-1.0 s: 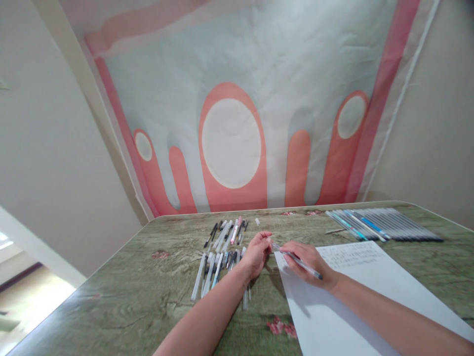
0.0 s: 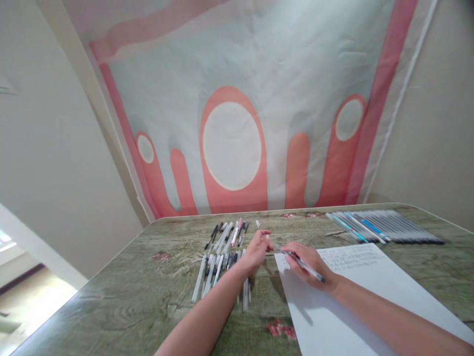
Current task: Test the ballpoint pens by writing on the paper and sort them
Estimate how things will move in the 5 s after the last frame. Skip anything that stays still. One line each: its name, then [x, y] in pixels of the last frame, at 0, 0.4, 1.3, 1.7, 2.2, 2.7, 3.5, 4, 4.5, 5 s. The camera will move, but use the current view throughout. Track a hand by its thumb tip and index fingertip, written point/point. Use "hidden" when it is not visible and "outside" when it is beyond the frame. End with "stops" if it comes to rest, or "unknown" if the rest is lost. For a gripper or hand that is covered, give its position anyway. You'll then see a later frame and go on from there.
clear gel pen with dark end: [300, 263] [299, 258] [293, 260] [292, 259] [293, 260] [292, 258] [287, 254] [289, 256] [292, 258] [277, 244]
small translucent pen cap: [258, 223] [258, 224] [265, 237] [270, 238] [271, 238] [272, 240] [267, 234] [271, 234] [273, 234] [260, 226]
left hand: [268, 239]/[271, 235] [258, 228]/[261, 220] [271, 242]/[264, 231] [275, 243]/[270, 232] [270, 236]/[269, 230] [273, 237]/[269, 235] [276, 238]/[264, 229] [286, 244]/[269, 229] [287, 245]/[271, 229] [275, 234]/[258, 222]
right hand: [289, 259]/[282, 253] [290, 254]/[282, 248] [289, 260]/[280, 250] [290, 260]/[279, 251] [291, 260]/[280, 252] [291, 259]/[281, 251] [291, 264]/[280, 256] [296, 269]/[286, 266] [296, 269]/[287, 268] [288, 254]/[284, 247]

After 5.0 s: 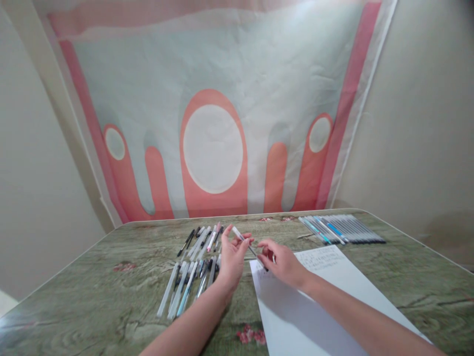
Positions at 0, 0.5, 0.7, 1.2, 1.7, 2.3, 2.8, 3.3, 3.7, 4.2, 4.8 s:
clear gel pen with dark end: [250, 249] [292, 227] [302, 228] [308, 227] [303, 227] [308, 232] stops
small translucent pen cap: [236, 231] [283, 216] [295, 219] [299, 220] [297, 222] hidden hidden hidden hidden hidden hidden
frosted white pen barrel: [211, 276] [211, 276] [211, 276] [211, 276] [211, 276] [211, 276] [197, 302] [200, 299] [205, 289] [233, 252] [238, 243]
thin black ink refill: [222, 239] [222, 239] [222, 239] [222, 239] [222, 239] [222, 239] [222, 239] [222, 239] [222, 238] [245, 240] [242, 234]
left hand: [250, 240]/[234, 227] [285, 291]/[280, 260] [294, 327]/[296, 282] [295, 328]/[295, 291] [253, 272]/[254, 260] [210, 269]/[217, 264] [214, 272]/[220, 268] [221, 263]/[224, 259] [221, 249]/[219, 257] [250, 244]/[256, 244] [246, 241]/[251, 239]
right hand: [261, 258]/[259, 252] [296, 233]/[299, 236] [308, 231]/[311, 233] [312, 232]/[316, 231] [303, 229]/[305, 227] [230, 298]/[224, 301] [225, 311]/[223, 309] [227, 318]/[232, 318] [233, 299]/[239, 300] [252, 267]/[245, 266] [248, 261]/[250, 263]

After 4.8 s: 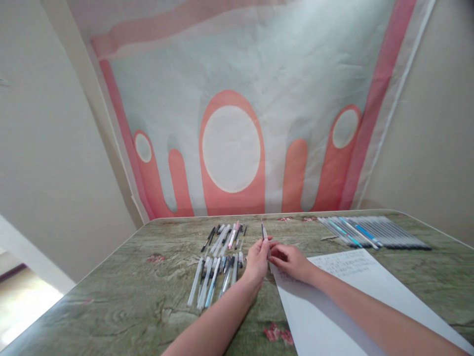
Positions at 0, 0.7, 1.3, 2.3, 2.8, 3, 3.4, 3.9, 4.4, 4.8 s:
frosted white pen barrel: [267, 240] [299, 222] [294, 222] [267, 231] [263, 240] [270, 249] [271, 249] stops
thin black ink refill: [263, 232] [274, 245] [278, 246] [265, 239] [267, 243] [277, 251] [279, 252] stops
pen tip section with dark grip: [241, 260] [241, 260] [241, 260] [241, 260] [241, 260] [241, 260] [241, 260] [242, 259] [311, 261] [310, 265]
left hand: [269, 239]/[273, 237] [275, 251]/[278, 241] [278, 254]/[283, 247] [266, 239]/[269, 237] [271, 244]/[275, 243] [279, 252]/[283, 253] [294, 265]/[295, 263] [292, 264]/[294, 263] [284, 252]/[284, 255] [285, 253]/[285, 255]
right hand: [271, 259]/[273, 261] [295, 228]/[294, 227] [292, 230]/[289, 226] [274, 255]/[275, 248] [275, 251]/[278, 242] [281, 239]/[283, 234] [254, 266]/[248, 270] [252, 268]/[250, 270] [301, 255]/[297, 249] [299, 263]/[294, 258]

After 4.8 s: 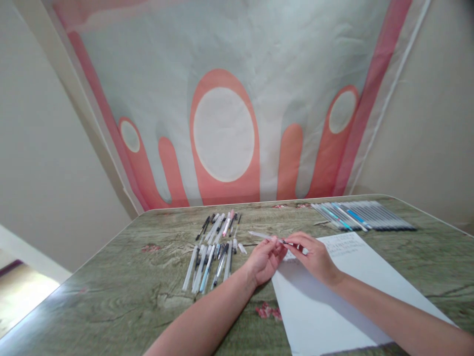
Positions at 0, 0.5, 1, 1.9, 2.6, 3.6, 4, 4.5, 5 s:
pen tip section with dark grip: [298, 248] [300, 249] [301, 248] [288, 243] stops

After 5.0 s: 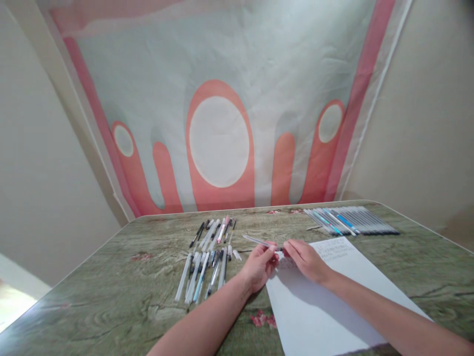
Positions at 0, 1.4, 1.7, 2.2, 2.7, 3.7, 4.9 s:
frosted white pen barrel: [261, 242] [380, 238] [380, 240] [379, 240] [378, 240] [377, 238] [277, 244]
pen tip section with dark grip: [281, 249] [356, 246] [357, 246] [356, 246] [357, 246] [356, 246] [262, 240]
left hand: [275, 247]/[273, 245] [296, 304]/[293, 259] [296, 303]/[293, 260] [296, 302]/[293, 260] [297, 303]/[291, 260] [296, 303]/[291, 260] [233, 257]/[236, 260]
right hand: [286, 246]/[285, 256] [357, 242]/[358, 247] [356, 244]/[357, 248] [357, 244]/[358, 249] [356, 245]/[358, 249] [357, 245]/[359, 250] [263, 241]/[259, 240]

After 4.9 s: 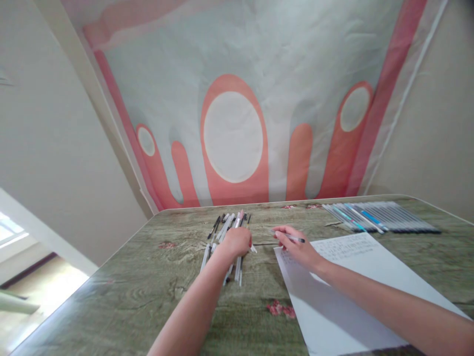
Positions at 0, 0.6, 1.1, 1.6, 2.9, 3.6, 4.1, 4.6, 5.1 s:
frosted white pen barrel: [293, 237] [292, 245] [292, 246] [290, 250] stops
small white pen cap: [253, 249] [254, 250] [267, 225] hidden [266, 224] stops
left hand: [248, 248]/[252, 251] [252, 251]/[253, 251] [269, 227]/[270, 231] unknown
right hand: [279, 234]/[274, 233] [276, 239]/[272, 236] [280, 238]/[276, 230] [279, 246]/[273, 231] stops

